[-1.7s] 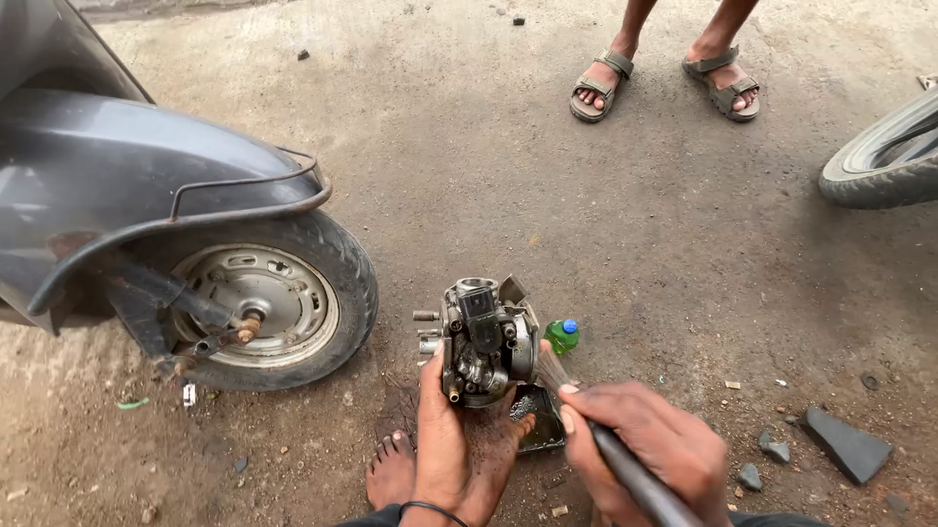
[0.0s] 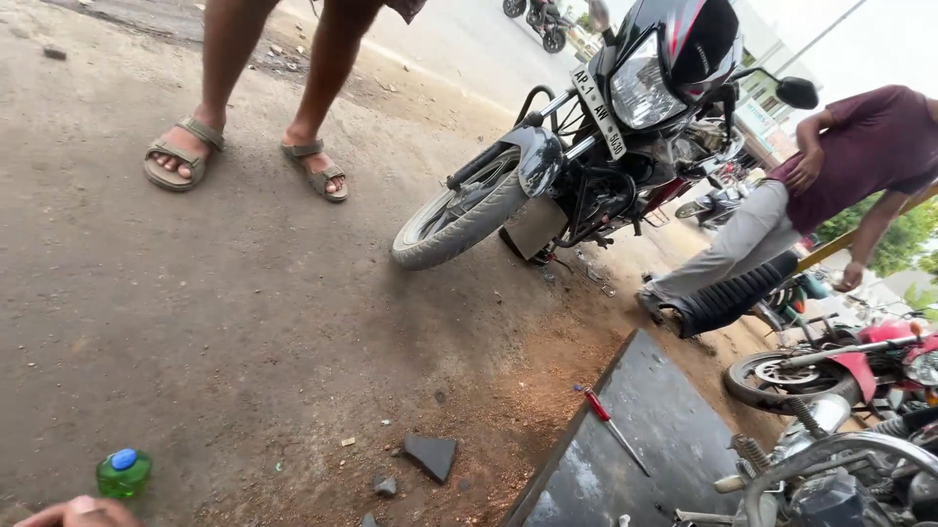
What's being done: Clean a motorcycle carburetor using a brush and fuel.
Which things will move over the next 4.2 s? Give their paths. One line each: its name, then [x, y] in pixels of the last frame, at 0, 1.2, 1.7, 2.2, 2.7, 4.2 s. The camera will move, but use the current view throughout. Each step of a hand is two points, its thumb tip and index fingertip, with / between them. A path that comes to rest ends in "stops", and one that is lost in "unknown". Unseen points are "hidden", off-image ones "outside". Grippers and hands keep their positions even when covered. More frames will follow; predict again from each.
metal carburetor: hidden [463, 393] [453, 389] [456, 390] [438, 394] [471, 397]
black-handled brush: hidden [593, 454] [533, 445] [582, 455] [566, 469] [524, 501]
left hand: outside/[47, 405] [461, 377]/[433, 367] [448, 370]/[423, 366] [448, 373]/[420, 368] [436, 372]/[409, 365] [440, 375]/[430, 375]

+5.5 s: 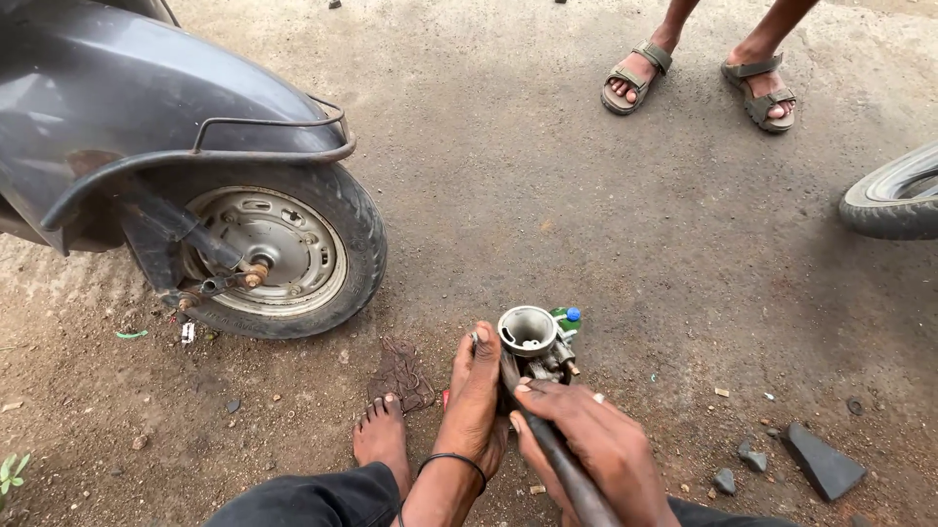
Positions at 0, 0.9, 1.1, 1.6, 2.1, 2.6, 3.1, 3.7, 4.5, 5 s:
metal carburetor: [531, 351] [512, 344] [505, 350] [497, 347] [480, 333] [474, 340] [486, 343] [506, 354] [498, 357] [499, 365]
black-handled brush: [557, 457] [593, 443] [619, 446] [678, 443] [608, 436] [542, 468] [721, 432] [646, 428] [634, 410] [638, 428]
left hand: [477, 325]/[495, 324] [482, 327]/[467, 324] [470, 327]/[469, 325] [468, 326]/[463, 322] [422, 317]/[454, 309] [409, 318]/[453, 300] [409, 316]/[482, 295] [442, 321]/[489, 310] [434, 325]/[475, 316] [437, 325]/[482, 316]
right hand: [530, 430]/[536, 389] [547, 404]/[558, 374] [538, 416]/[544, 397] [591, 385]/[601, 373] [540, 391]/[548, 376] [523, 428]/[532, 411] [628, 399]/[654, 373] [566, 396]/[576, 373] [565, 390]/[572, 370] [581, 403]/[586, 381]

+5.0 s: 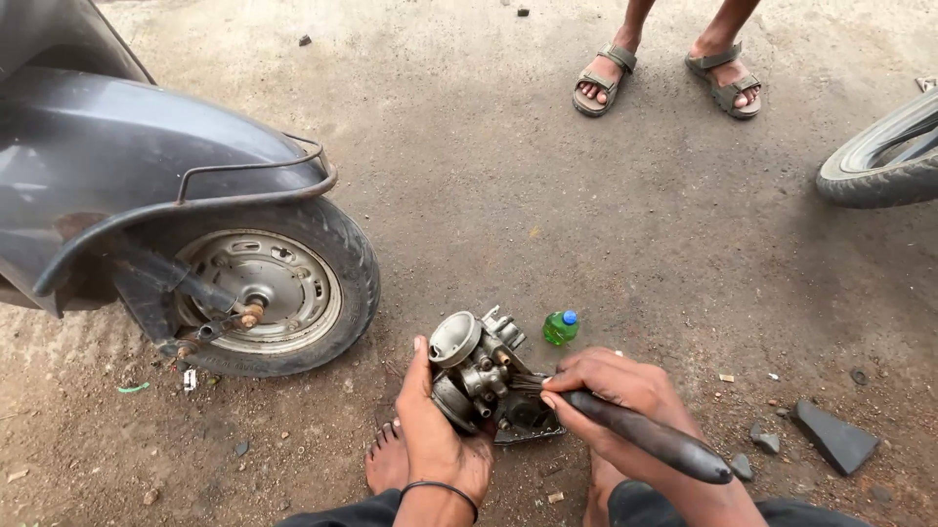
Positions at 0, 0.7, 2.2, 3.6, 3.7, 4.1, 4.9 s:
metal carburetor: [478, 369] [454, 360] [540, 336] [494, 372] [495, 372] [490, 374] [475, 379]
black-handled brush: [616, 419] [700, 379] [630, 327] [668, 414] [659, 418] [650, 436] [641, 425]
left hand: [412, 335]/[457, 322] [388, 341]/[480, 306] [465, 314]/[466, 320] [456, 336]/[470, 314] [457, 338]/[470, 314] [444, 345]/[453, 309] [438, 351]/[444, 317]
right hand: [559, 399]/[562, 377] [618, 350]/[610, 330] [584, 349]/[587, 335] [599, 402]/[609, 359] [595, 397]/[604, 359] [577, 431]/[573, 412] [561, 388]/[570, 363]

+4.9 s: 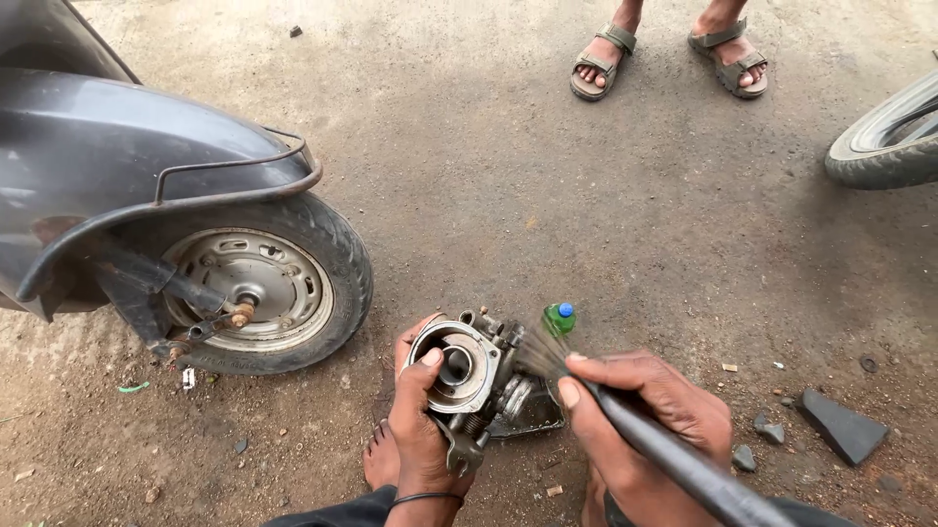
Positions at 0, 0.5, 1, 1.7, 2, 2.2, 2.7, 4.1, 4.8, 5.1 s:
metal carburetor: [473, 381] [484, 369] [471, 370] [460, 362] [462, 371] [471, 370] [472, 372] [474, 345] [457, 348] [459, 361]
black-handled brush: [642, 432] [616, 444] [604, 422] [598, 412] [626, 412] [615, 376] [614, 373] [581, 471] [575, 458] [669, 423]
left hand: [435, 353]/[442, 317] [442, 350]/[451, 321] [432, 351]/[434, 320] [429, 349]/[424, 325] [429, 354]/[426, 329] [435, 354]/[431, 330] [441, 362]/[432, 332] [404, 322]/[459, 305] [378, 331]/[457, 300] [393, 328]/[484, 298]
right hand: [558, 392]/[567, 366] [550, 396]/[552, 374] [538, 372]/[542, 352] [529, 378]/[528, 362] [549, 372]/[547, 357] [543, 348]/[543, 335] [553, 334]/[554, 321] [533, 447]/[540, 417] [525, 437]/[526, 409] [579, 398]/[585, 375]

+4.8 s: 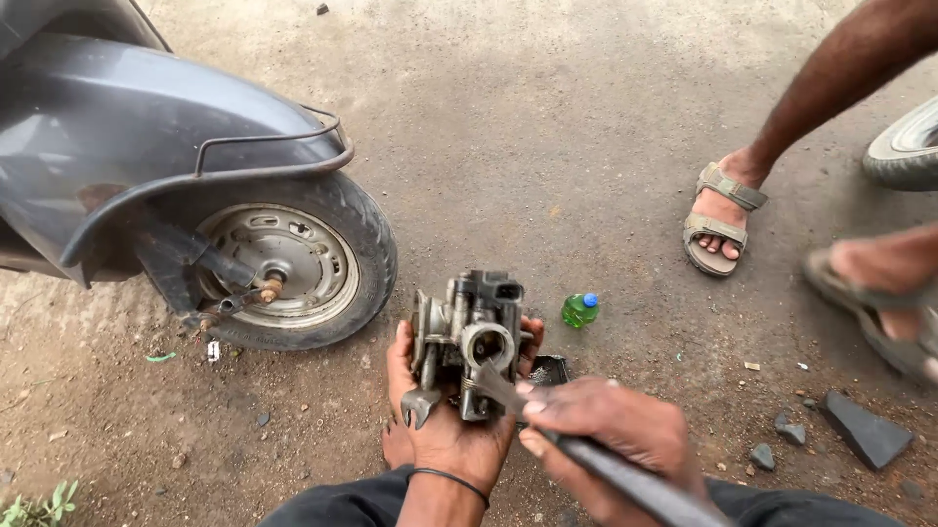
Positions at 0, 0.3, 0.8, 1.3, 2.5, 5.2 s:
metal carburetor: [472, 346] [474, 358] [471, 362] [500, 372] [493, 428] [506, 385]
black-handled brush: [594, 457] [694, 422] [678, 435] [684, 423] [550, 416] [550, 416]
green bottle with blue cap: [580, 310] [580, 310] [580, 310] [580, 310] [580, 310] [606, 430]
left hand: [392, 328]/[471, 297] [406, 325]/[498, 295] [403, 326]/[497, 294] [425, 330]/[508, 306] [437, 425]/[423, 396] [499, 400]/[491, 404]
right hand: [543, 435]/[545, 407] [597, 396]/[603, 373] [586, 415]/[592, 396] [611, 398]/[611, 387] [595, 371]/[597, 370] [654, 396]/[633, 408]

